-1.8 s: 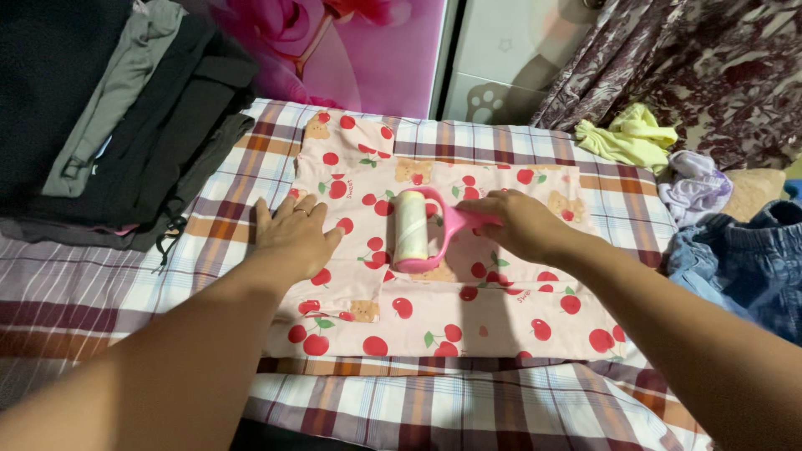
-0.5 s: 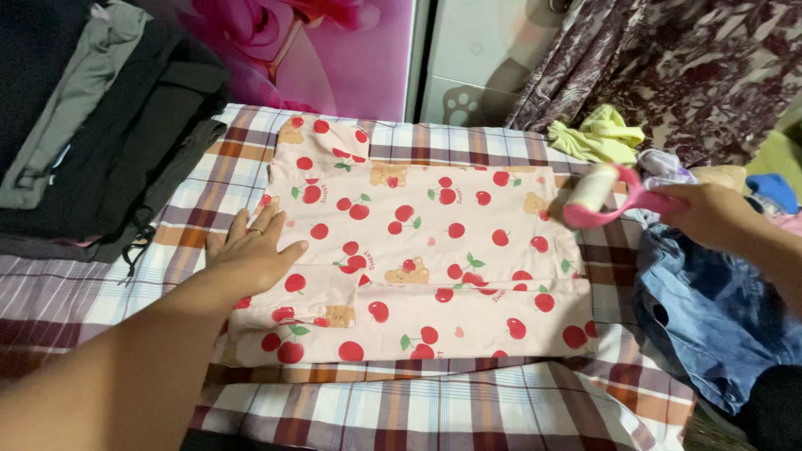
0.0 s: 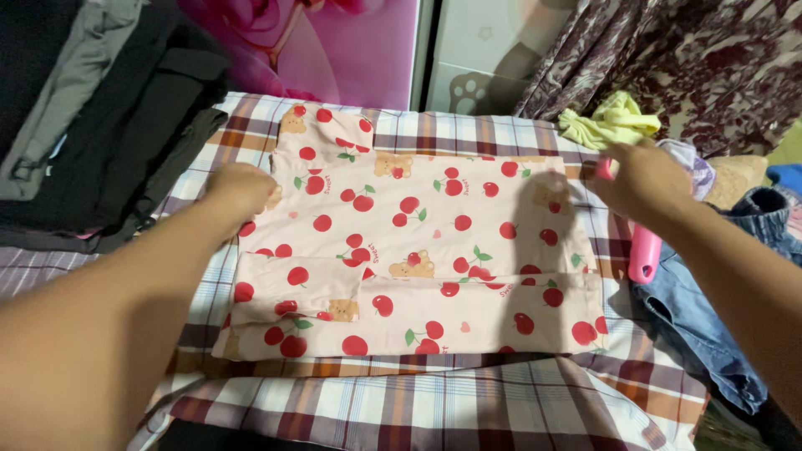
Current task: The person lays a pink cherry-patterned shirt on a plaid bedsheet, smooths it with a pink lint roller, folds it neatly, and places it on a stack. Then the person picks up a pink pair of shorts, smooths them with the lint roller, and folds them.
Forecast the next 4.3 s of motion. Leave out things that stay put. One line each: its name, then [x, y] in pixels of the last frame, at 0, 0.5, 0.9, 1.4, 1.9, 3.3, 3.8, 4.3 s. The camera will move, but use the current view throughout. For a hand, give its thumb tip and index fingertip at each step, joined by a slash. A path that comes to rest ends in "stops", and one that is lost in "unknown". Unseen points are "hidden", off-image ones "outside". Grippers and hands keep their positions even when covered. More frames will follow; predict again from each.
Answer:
pink cherry-patterned shirt: [417, 251] [414, 244] [413, 245] [417, 271] [423, 300] [418, 282] [422, 279] [427, 277]
left hand: [274, 188]/[272, 192] [285, 142]/[289, 145] [273, 127]/[271, 123] [230, 210]/[245, 195] [262, 281]/[273, 266] [249, 223]/[249, 205] [305, 217]/[315, 213] [268, 204]/[265, 200]
right hand: [594, 185]/[603, 162] [537, 174]/[537, 154] [557, 157]/[559, 151] [604, 234]/[596, 227] [569, 284]/[552, 265] [551, 254]/[548, 236] [588, 235]/[593, 218] [575, 208]/[581, 213]

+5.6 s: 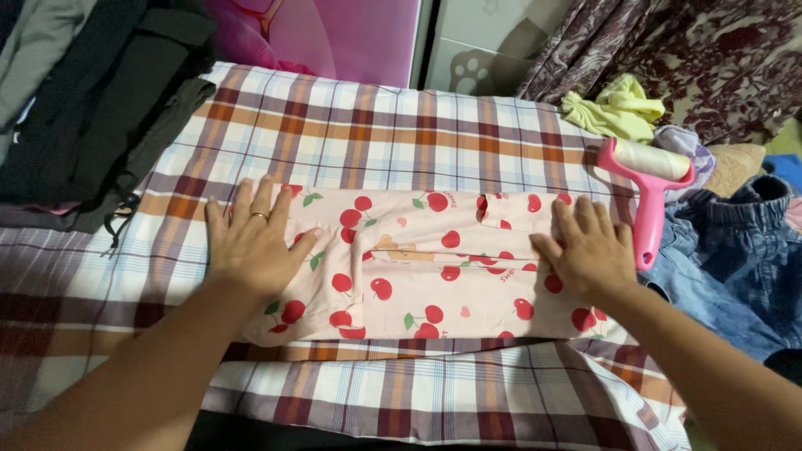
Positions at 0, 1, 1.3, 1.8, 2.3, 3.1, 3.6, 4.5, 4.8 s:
pink lint roller: [649, 179] [428, 165] [329, 174] [430, 195] [357, 199] [421, 205] [399, 176] [424, 206] [578, 195]
left hand: [317, 232]/[284, 187] [315, 230]/[291, 188] [286, 230]/[257, 183] [281, 236]/[258, 187] [277, 232]/[262, 188] [281, 237]/[260, 187] [278, 219]/[261, 185] [375, 282]/[349, 204] [375, 283]/[350, 205]
right hand: [536, 238]/[560, 199] [475, 196]/[461, 166] [372, 187]/[354, 159] [475, 190]/[445, 180] [398, 196]/[372, 177] [463, 207]/[440, 190] [450, 180]/[424, 154] [466, 199]/[441, 181] [618, 203]/[593, 182]

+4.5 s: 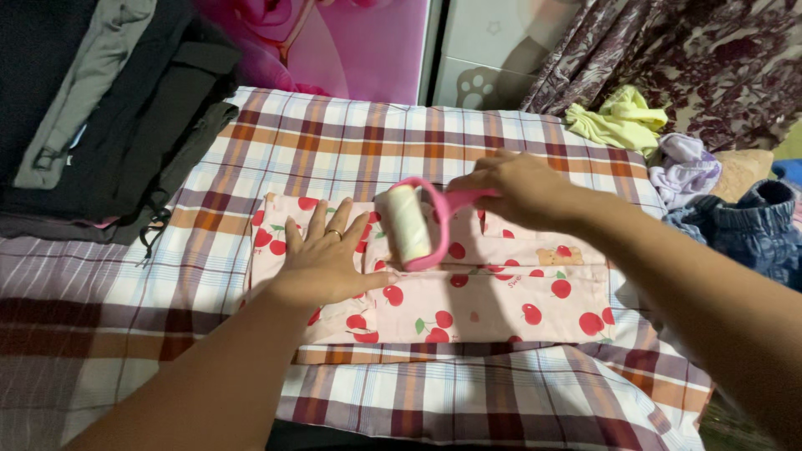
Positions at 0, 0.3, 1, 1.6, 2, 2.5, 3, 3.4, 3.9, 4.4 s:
pink lint roller: [435, 213] [583, 201] [506, 211] [542, 217] [586, 220] [658, 173] [632, 190] stops
left hand: [391, 285]/[365, 214] [390, 287]/[366, 215] [393, 283]/[368, 218] [396, 282]/[369, 219] [394, 279]/[369, 218] [385, 259]/[362, 222] [306, 242]/[298, 251] [267, 321]/[256, 326] [299, 264]/[297, 230] [303, 249]/[292, 260]
right hand: [475, 206]/[451, 190] [623, 207]/[598, 188] [546, 213]/[522, 192] [585, 220]/[558, 197] [627, 228]/[607, 206] [664, 216]/[661, 178] [485, 248]/[471, 233] [379, 344]/[363, 341] [355, 291]/[356, 267] [340, 317]/[327, 300]

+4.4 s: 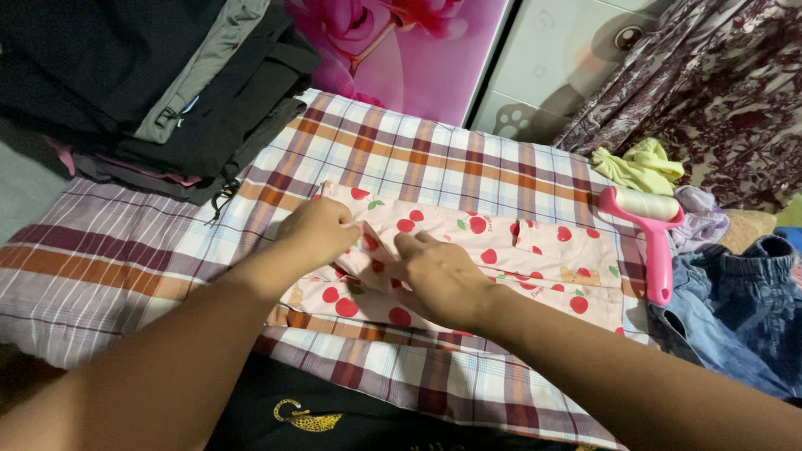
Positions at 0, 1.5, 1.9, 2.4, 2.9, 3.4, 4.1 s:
pink cherry-patterned shirt: [461, 272] [464, 278] [459, 276] [466, 275] [466, 275] [468, 275] [534, 251]
left hand: [358, 234]/[344, 243] [340, 208]/[342, 186] [341, 216]/[343, 188] [379, 265]/[356, 209] [434, 263]/[413, 216] [446, 273]/[430, 232] [453, 271]/[432, 218]
right hand: [393, 291]/[382, 277] [414, 225]/[424, 202] [419, 240]/[410, 211] [404, 299]/[406, 242] [609, 260]/[628, 257] [594, 263]/[590, 274] [660, 204]/[643, 206]

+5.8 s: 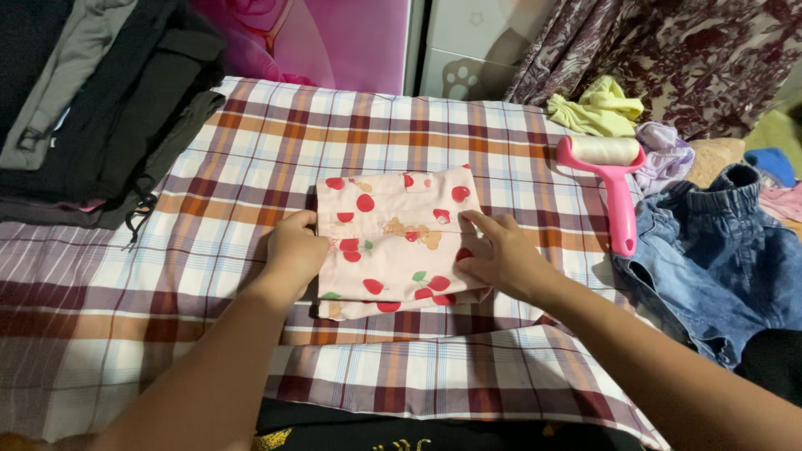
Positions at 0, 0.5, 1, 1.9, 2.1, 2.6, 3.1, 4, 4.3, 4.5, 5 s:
pink cherry-patterned shirt: [401, 241] [400, 241] [405, 236] [418, 238] stops
pink lint roller: [610, 170] [610, 170] [610, 170] [603, 154] [471, 137] [461, 171] [427, 175] [431, 223] [439, 234] [523, 224] [433, 267]
left hand: [328, 244]/[325, 224] [344, 220]/[335, 182] [385, 245]/[368, 197] [386, 238]/[366, 198] [371, 227]/[363, 195] [363, 234]/[351, 194] [363, 235]/[351, 197] [356, 296]/[354, 205] [353, 295]/[350, 207] [350, 294]/[348, 209] [369, 310]/[362, 229]
right hand: [465, 268]/[467, 217] [475, 216]/[470, 197] [459, 174]/[454, 165] [602, 176]/[614, 173] [506, 154]/[494, 132] [500, 173]/[478, 163] [462, 172]/[440, 161] [468, 219]/[442, 207] [481, 232]/[450, 213] [562, 227]/[537, 208] [484, 265]/[445, 239]

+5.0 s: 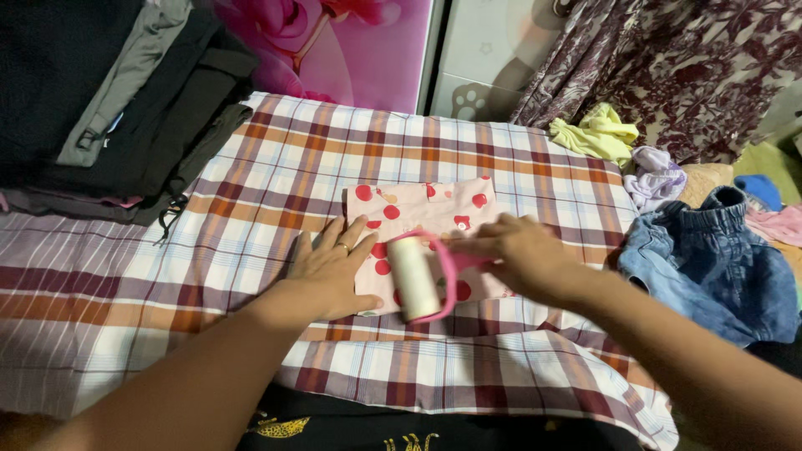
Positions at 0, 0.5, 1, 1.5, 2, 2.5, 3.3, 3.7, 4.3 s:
pink cherry-patterned shirt: [426, 241] [426, 241] [426, 241] [426, 241] [432, 247] [433, 221] [421, 239] [401, 220] [400, 222]
pink lint roller: [440, 268] [535, 252] [435, 259] [532, 245] [568, 202] [567, 261] stops
left hand: [378, 308]/[373, 233] [371, 314]/[367, 234] [372, 314]/[371, 233] [374, 293]/[365, 231] [382, 281]/[363, 266] [423, 218]/[427, 211] [351, 169]/[364, 170] [324, 128]/[345, 149] [361, 282]/[360, 283]
right hand: [486, 269]/[451, 244] [574, 260]/[548, 241] [475, 264]/[446, 238] [569, 254]/[544, 231] [567, 244]/[570, 206] [436, 262]/[419, 190] [495, 144]/[469, 163] [487, 154]/[473, 162] [445, 271]/[450, 272]

